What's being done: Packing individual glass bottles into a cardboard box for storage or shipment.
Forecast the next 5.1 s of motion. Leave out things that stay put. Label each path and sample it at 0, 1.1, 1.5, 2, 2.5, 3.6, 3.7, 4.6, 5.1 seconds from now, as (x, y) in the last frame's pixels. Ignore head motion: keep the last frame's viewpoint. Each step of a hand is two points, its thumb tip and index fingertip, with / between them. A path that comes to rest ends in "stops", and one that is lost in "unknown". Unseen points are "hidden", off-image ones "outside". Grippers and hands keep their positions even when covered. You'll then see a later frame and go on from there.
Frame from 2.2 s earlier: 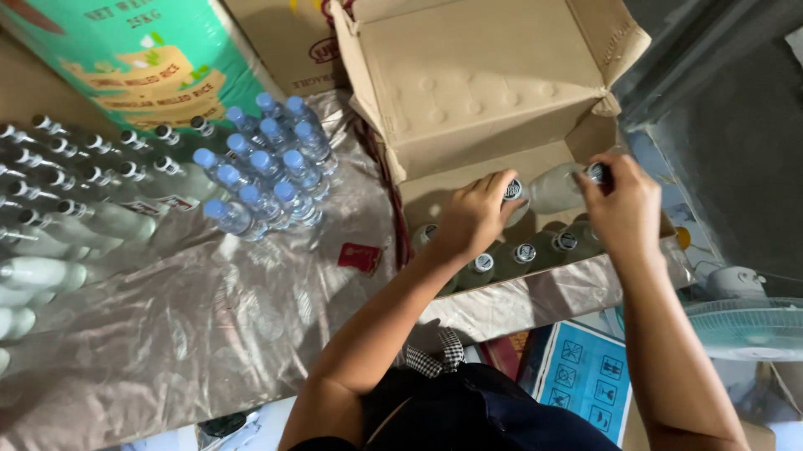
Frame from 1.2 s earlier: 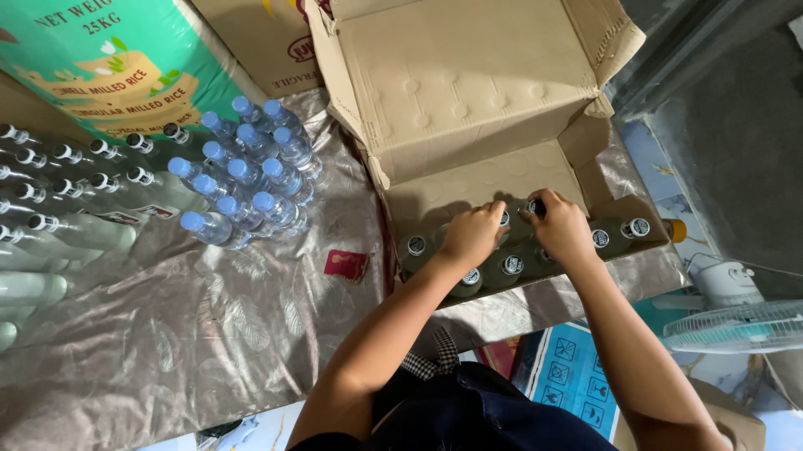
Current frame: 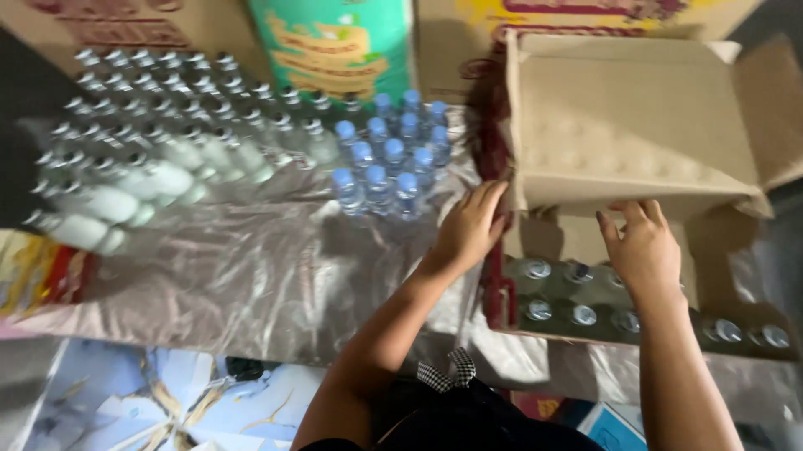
clear glass bottle with cap: (78, 231) (78, 231) (78, 231) (72, 225) (72, 236) (186, 252) (204, 255) (531, 256) (762, 284)
clear glass bottle with cap: (103, 202) (103, 202) (103, 202) (109, 205) (109, 216) (236, 249) (253, 257) (623, 267) outside
left hand: (504, 218)/(503, 181) (142, 231)/(114, 209) (128, 238)/(93, 214) (133, 229)/(97, 208) (133, 239)/(119, 230) (233, 254)/(218, 238) (250, 257)/(235, 239) (532, 260)/(530, 229) (748, 294)/(758, 259)
right hand: (600, 218)/(613, 208) (213, 206)/(186, 182) (165, 203)/(127, 186) (160, 205)/(132, 191) (158, 225)/(153, 214) (281, 247)/(288, 228) (299, 250)/(308, 232) (658, 265)/(683, 255) outside

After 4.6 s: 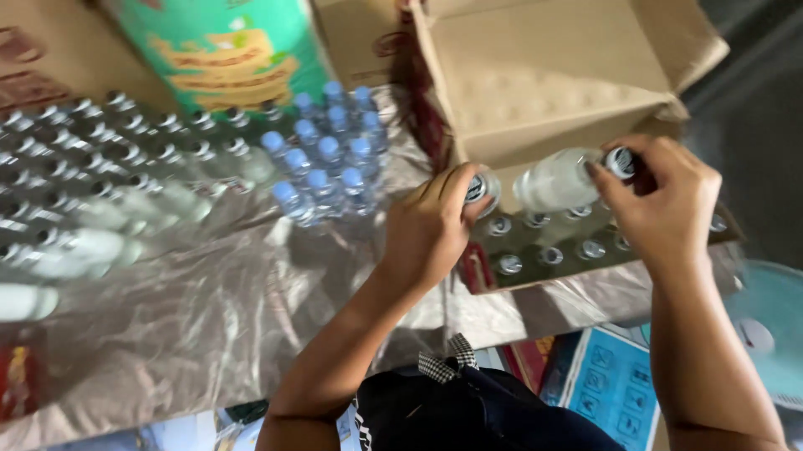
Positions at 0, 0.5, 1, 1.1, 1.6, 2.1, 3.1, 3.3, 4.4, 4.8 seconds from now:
clear glass bottle with cap: (482, 192) (675, 163) (700, 172) (696, 179) (672, 200) (641, 214) (653, 207) stops
clear glass bottle with cap: (565, 180) (730, 183) (713, 192) (715, 194) (699, 199) (686, 203) stops
left hand: (486, 200)/(476, 171) (673, 176)/(673, 143) (702, 184)/(702, 156) (697, 188)/(698, 162) (674, 210)/(670, 195) (646, 219)/(647, 211) (555, 180)/(561, 138) (505, 171)/(503, 131) (161, 246)/(129, 225) (106, 246)/(81, 220)
right hand: (594, 172)/(612, 157) (754, 181)/(777, 169) (721, 185)/(742, 173) (715, 186)/(738, 173) (684, 198)/(702, 185) (674, 203)/(687, 190) (616, 152)/(629, 134) (561, 135)/(567, 124) (204, 207)/(191, 196) (163, 205)/(130, 178)

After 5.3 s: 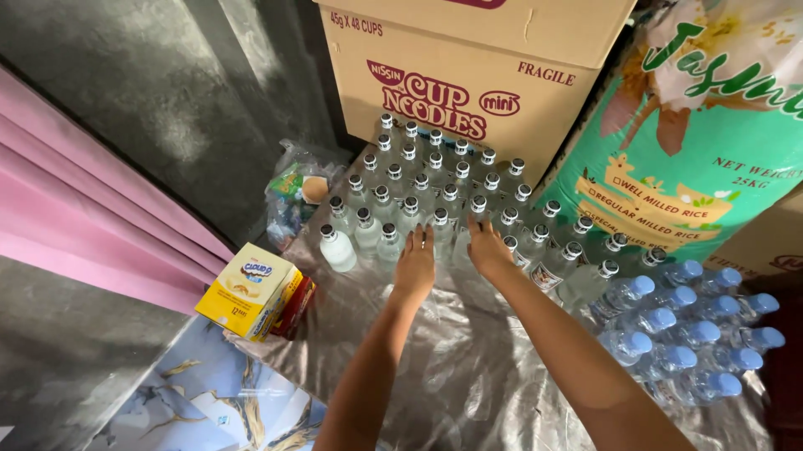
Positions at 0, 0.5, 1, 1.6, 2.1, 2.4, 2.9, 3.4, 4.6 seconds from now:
clear glass bottle with cap: (420, 241) (421, 244) (416, 264) (489, 375) outside outside outside outside outside
clear glass bottle with cap: (467, 242) (468, 242) (467, 257) (556, 393) outside outside outside outside outside
left hand: (428, 259)/(426, 225) (424, 259)/(428, 227) (422, 274)/(425, 257) (489, 368)/(488, 347) outside outside outside outside outside
right hand: (470, 248)/(472, 215) (476, 247)/(472, 219) (466, 270)/(467, 249) (566, 389)/(570, 367) outside outside outside outside outside

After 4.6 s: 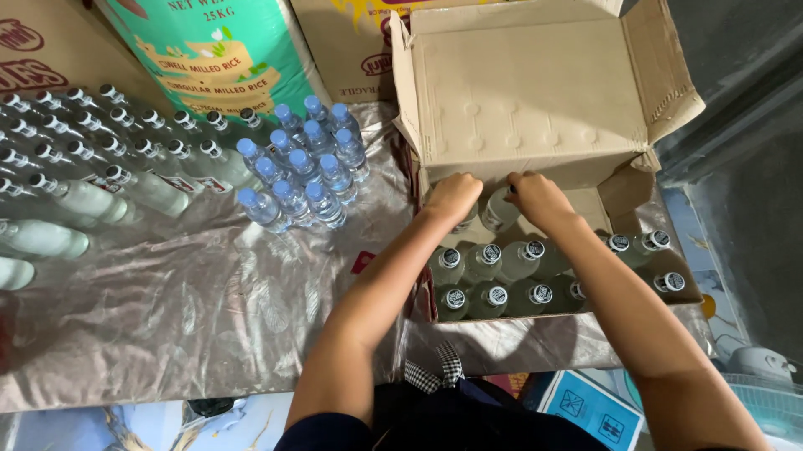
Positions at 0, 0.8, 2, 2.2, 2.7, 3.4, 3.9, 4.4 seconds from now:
clear glass bottle with cap: (522, 258) (522, 258) (522, 258) (522, 258) (509, 255) (530, 214) (535, 210) (539, 210)
clear glass bottle with cap: (463, 215) (449, 210) (435, 201) stops
clear glass bottle with cap: (501, 209) (487, 208) (466, 196) stops
clear glass bottle with cap: (484, 261) (484, 261) (484, 261) (484, 261) (474, 254) (494, 226) (496, 219) (499, 214)
left hand: (464, 192)/(466, 194) (451, 185)/(452, 187) (453, 208)/(458, 193) (469, 235)/(469, 217) (484, 248)/(486, 233) (508, 207)/(506, 208) (511, 202)/(510, 198) (506, 188)/(505, 191)
right hand: (506, 197)/(515, 186) (490, 198)/(499, 185) (535, 179)/(544, 166) (557, 213)/(561, 200) (509, 252)/(515, 234) (550, 206)/(536, 194) (549, 209)/(545, 192) (550, 200)/(549, 186)

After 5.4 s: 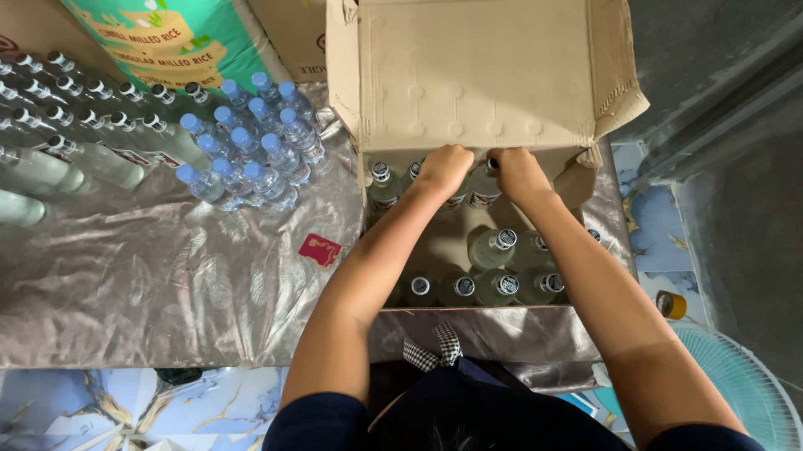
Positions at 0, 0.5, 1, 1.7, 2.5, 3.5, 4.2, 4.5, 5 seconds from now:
clear glass bottle with cap: (493, 247) (493, 247) (484, 244) (465, 224) (462, 220) (547, 192) (558, 180) stops
clear glass bottle with cap: hidden hidden (378, 242) (406, 228) (410, 222) (517, 213) (524, 191) stops
left hand: (457, 166)/(457, 169) (443, 160)/(450, 152) (401, 244)/(379, 244) (412, 212)/(412, 217) (419, 206)/(420, 203) (518, 203)/(514, 203) (535, 180)/(532, 183) (532, 179)/(528, 180) (529, 174)/(528, 174)
right hand: (495, 171)/(489, 161) (502, 169)/(515, 150) (486, 232)/(511, 229) (492, 220)/(478, 203) (469, 213)/(484, 200) (557, 184)/(561, 169) (567, 171)/(570, 159) stops

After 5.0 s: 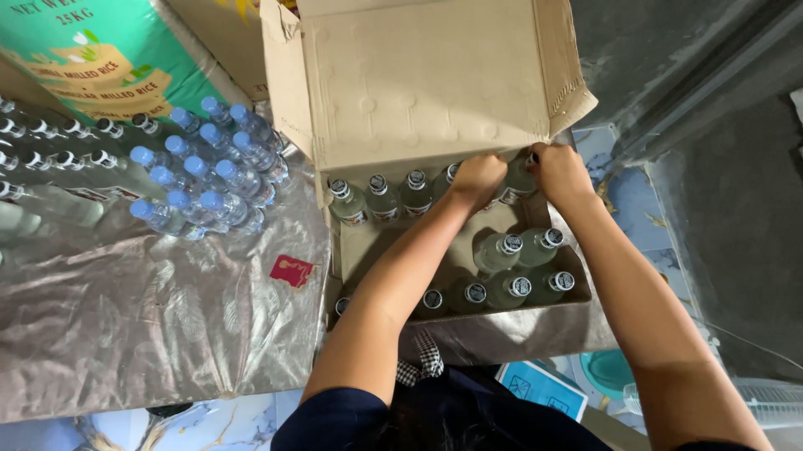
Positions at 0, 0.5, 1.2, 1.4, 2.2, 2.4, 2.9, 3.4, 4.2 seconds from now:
clear glass bottle with cap: (519, 179) (517, 179) (517, 183) (517, 185) (545, 162) stops
clear glass bottle with cap: (432, 301) (432, 301) (432, 301) (432, 301) (432, 301) (432, 301) (432, 301) (432, 301) (407, 286)
left hand: (493, 175)/(493, 175) (498, 179)/(500, 161) (498, 166)/(498, 160) (499, 171)/(501, 160) (416, 214)/(423, 193) (398, 230)/(406, 208) (393, 240)/(396, 219) (385, 288)/(372, 269) (364, 292)/(362, 289)
right hand: (531, 165)/(532, 153) (526, 171)/(526, 155) (529, 174)/(528, 153) (532, 173)/(532, 155) (505, 188)/(510, 160) (506, 178)/(511, 160) (502, 176)/(507, 154) (497, 182)/(504, 155) (392, 306)/(405, 281)

